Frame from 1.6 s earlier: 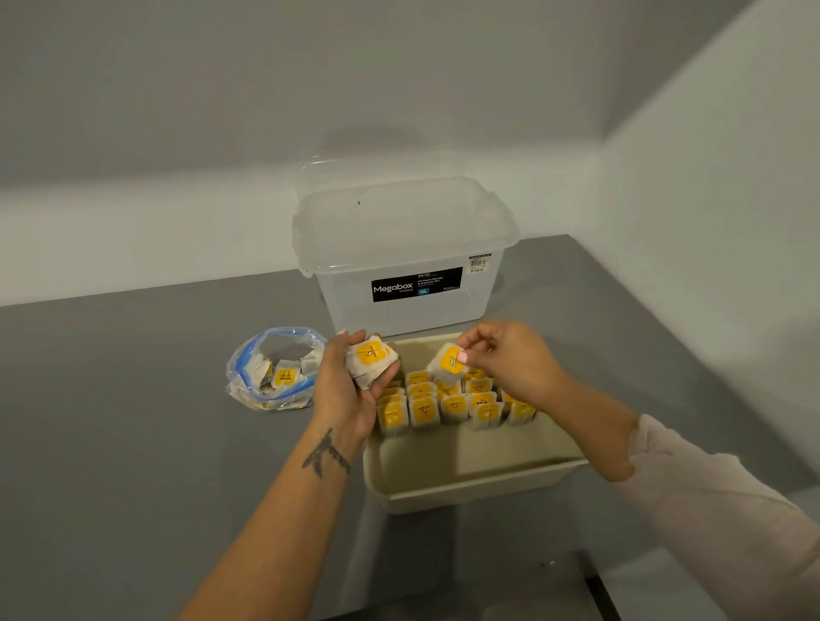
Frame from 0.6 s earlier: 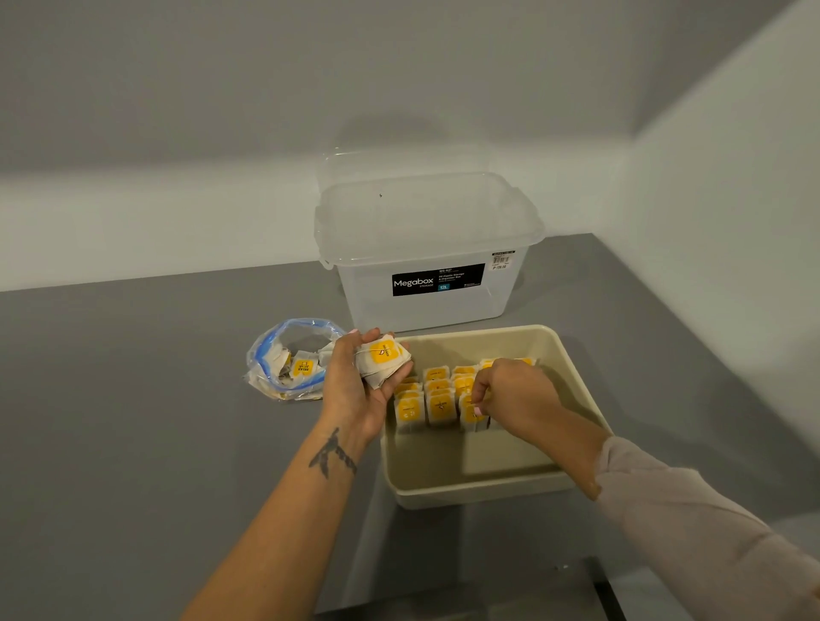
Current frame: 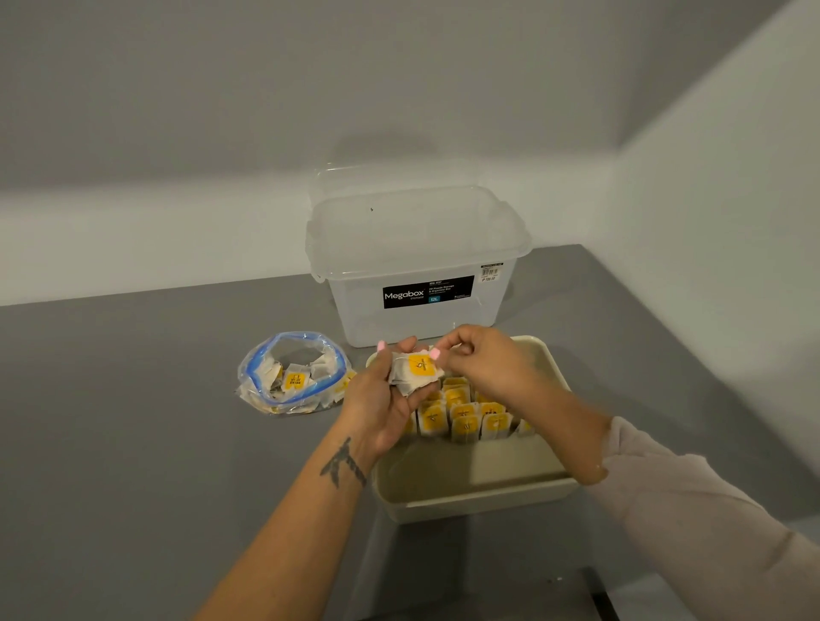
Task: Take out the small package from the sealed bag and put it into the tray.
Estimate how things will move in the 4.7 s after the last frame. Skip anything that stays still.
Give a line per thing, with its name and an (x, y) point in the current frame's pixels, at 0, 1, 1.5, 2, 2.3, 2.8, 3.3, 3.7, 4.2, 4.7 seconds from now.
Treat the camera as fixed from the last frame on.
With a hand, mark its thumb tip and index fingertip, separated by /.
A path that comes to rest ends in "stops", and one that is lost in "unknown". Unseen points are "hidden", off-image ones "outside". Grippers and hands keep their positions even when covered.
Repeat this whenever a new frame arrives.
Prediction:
white tea bag with yellow tag: (416, 369) (436, 371) (443, 356) (439, 367) (433, 413) (432, 433) stops
white tea bag with yellow tag: hidden hidden (422, 381) (398, 379) (363, 378) (344, 389) (355, 384) (367, 378) (394, 377) (409, 373)
left hand: (385, 346)/(420, 344) (405, 339)/(433, 342) (422, 350)/(431, 358) (391, 345)/(402, 357) (359, 352)/(364, 350) (344, 367)/(343, 361) (353, 363)/(354, 356) (362, 368)/(366, 352) (374, 357)/(393, 343) (387, 358)/(405, 346)
right hand: (428, 352)/(433, 350) (436, 373)/(442, 370) (442, 365)/(443, 365) (452, 369)/(454, 364) (442, 397)/(439, 395) (447, 414)/(434, 421) (445, 418)/(433, 420) (437, 414)/(437, 412) (396, 373)/(412, 362) (405, 376)/(423, 364)

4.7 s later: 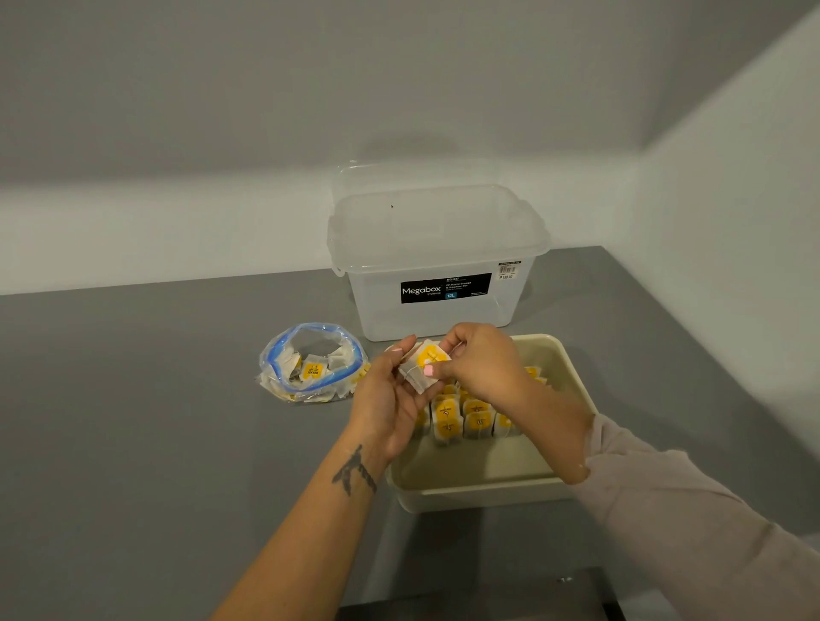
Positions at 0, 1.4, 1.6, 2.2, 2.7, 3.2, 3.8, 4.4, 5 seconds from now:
white tea bag with yellow tag: (424, 364) (431, 352) (434, 354) (423, 383) (412, 427) (411, 432) stops
white tea bag with yellow tag: hidden hidden (408, 377) (356, 386) (336, 392) (345, 394) (364, 382) (389, 365) (412, 357)
left hand: (403, 349)/(421, 338) (417, 346)/(412, 341) (421, 342)/(417, 339) (355, 360)/(361, 356) (336, 375)/(340, 363) (343, 376)/(347, 362) (360, 365)/(369, 355) (375, 352)/(415, 366) (395, 353)/(404, 354)
right hand: (420, 367)/(438, 357) (439, 362)/(434, 365) (441, 363)/(438, 361) (436, 368)/(431, 365) (425, 411)/(411, 407) (418, 407)/(411, 409) (407, 373)/(396, 348) (399, 349)/(388, 350) (426, 359)/(421, 353)

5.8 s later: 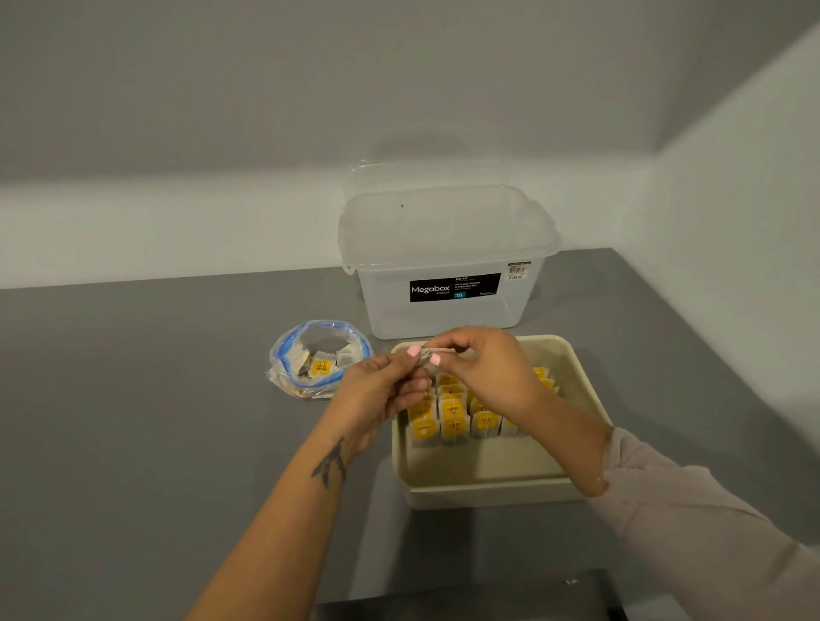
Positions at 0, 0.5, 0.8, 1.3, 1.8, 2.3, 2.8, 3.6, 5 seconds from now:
white tea bag with yellow tag: (433, 355) (437, 357) (437, 359) (440, 351) (443, 344) (434, 350) (431, 352) (435, 373) (422, 444)
left hand: (418, 350)/(428, 362) (420, 359)/(428, 343) (426, 363)/(421, 359) (425, 356)/(414, 355) (427, 342)/(413, 341) (421, 347)/(417, 337) (422, 347)/(427, 345) (421, 374)/(418, 369) (402, 397)/(392, 365)
right hand: (429, 353)/(419, 341) (432, 352)/(429, 341) (430, 355)/(428, 330) (425, 363)/(427, 340) (427, 356)/(435, 337) (442, 336)/(438, 338) (450, 351)/(436, 321) (441, 364)/(441, 356) (427, 421)/(420, 418)

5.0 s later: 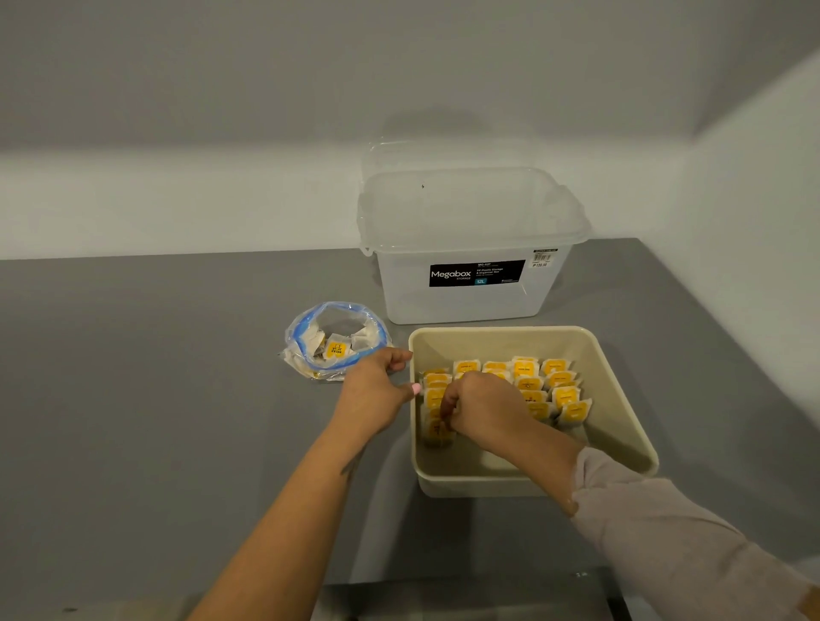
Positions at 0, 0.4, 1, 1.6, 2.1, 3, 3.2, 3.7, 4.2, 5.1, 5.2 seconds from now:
white tea bag with yellow tag: hidden hidden hidden hidden hidden (329, 286) (323, 273) (345, 281) (387, 290) (474, 335) (476, 340)
white tea bag with yellow tag: hidden hidden hidden hidden hidden hidden hidden (340, 272) (378, 285) (434, 313) (436, 320)
left hand: (420, 383)/(410, 351) (419, 373)/(410, 348) (308, 320)/(308, 302) (307, 336)/(308, 340) (306, 325)/(312, 320) (319, 293)/(339, 295) (322, 285)/(343, 287) (340, 289)/(357, 293) (378, 298)/(398, 303) (462, 343)/(456, 324) (465, 350)/(455, 334)
right hand: (444, 409)/(436, 405) (436, 406)/(443, 407) (364, 319)/(366, 320) (329, 333)/(340, 335) (329, 334)/(342, 342) (351, 262)/(349, 270) (326, 285)/(341, 266) (340, 297)/(342, 263) (385, 287)/(397, 283) (476, 322)/(482, 314) (482, 327)/(483, 323)

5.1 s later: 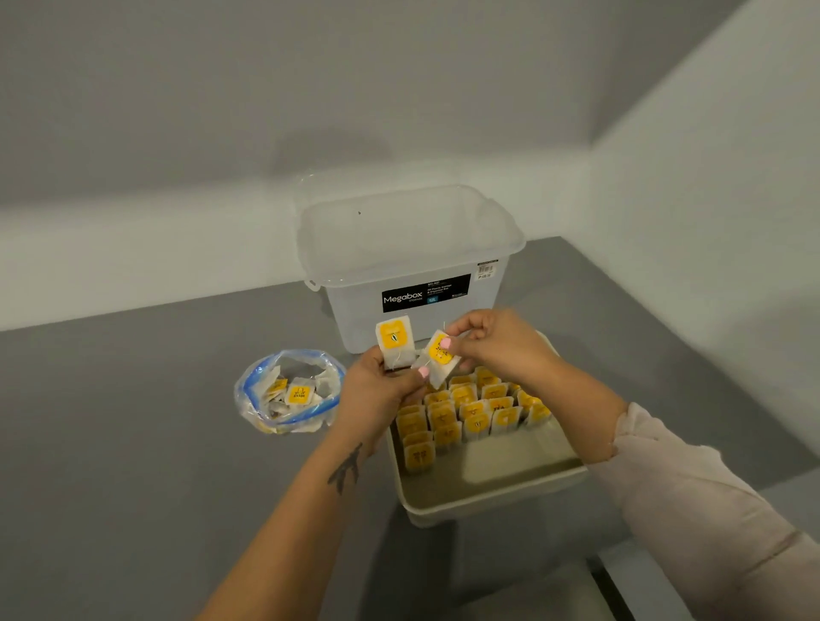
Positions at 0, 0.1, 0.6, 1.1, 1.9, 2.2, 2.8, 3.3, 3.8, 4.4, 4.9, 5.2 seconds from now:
white tea bag with yellow tag: (438, 357) (442, 362) (464, 417) (452, 448) stops
white tea bag with yellow tag: (396, 342) (399, 348) (380, 359) (381, 360) (421, 369) (450, 378) (480, 425) (478, 428) (480, 431) (480, 439) stops
left hand: (428, 367)/(418, 348) (433, 373)/(419, 358) (379, 364)/(389, 357) (380, 363)/(390, 358) (419, 367)/(429, 368) (445, 372)/(446, 364) (390, 393)/(397, 361) (387, 399)/(396, 367) (390, 398)/(396, 366) (346, 378)/(361, 353) (266, 346)/(277, 321) (265, 366)/(281, 349)
right hand: (439, 344)/(443, 336) (445, 348)/(446, 344) (463, 410)/(461, 405) (446, 437)/(447, 436) (436, 353)/(434, 336) (449, 360)/(447, 356) (488, 420)/(482, 424) (481, 425)/(475, 430) (480, 429)/(471, 421) (453, 394)/(455, 385) (338, 358)/(341, 354) (296, 368)/(293, 367)

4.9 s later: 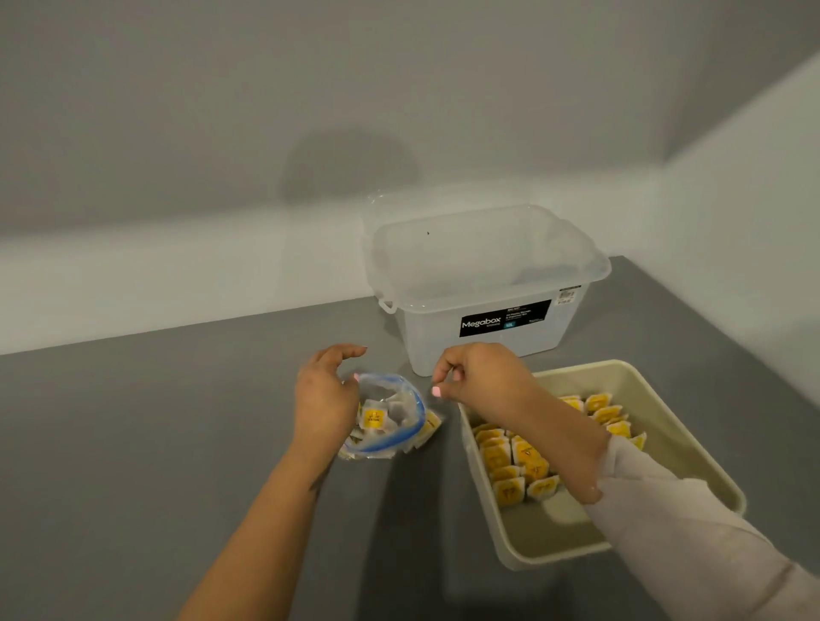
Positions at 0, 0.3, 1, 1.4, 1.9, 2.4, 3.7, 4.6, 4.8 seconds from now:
white tea bag with yellow tag: (373, 416) (373, 416) (372, 392) (386, 359) (515, 365) (617, 428) (607, 467) hidden hidden
left hand: (352, 372)/(363, 346) (346, 390)/(362, 373) (350, 383)/(361, 372) (393, 369)/(393, 350) (521, 377)/(518, 351) (570, 395)/(566, 365) (484, 414)/(463, 377) (403, 409)/(391, 416) (386, 422)/(381, 431)
right hand: (430, 388)/(432, 384) (379, 395)/(374, 392) (378, 386)/(380, 376) (390, 340)/(391, 323) (516, 349)/(516, 346) (627, 415)/(617, 410) (601, 437)/(597, 440) (424, 385)/(427, 384) (420, 383)/(423, 382)

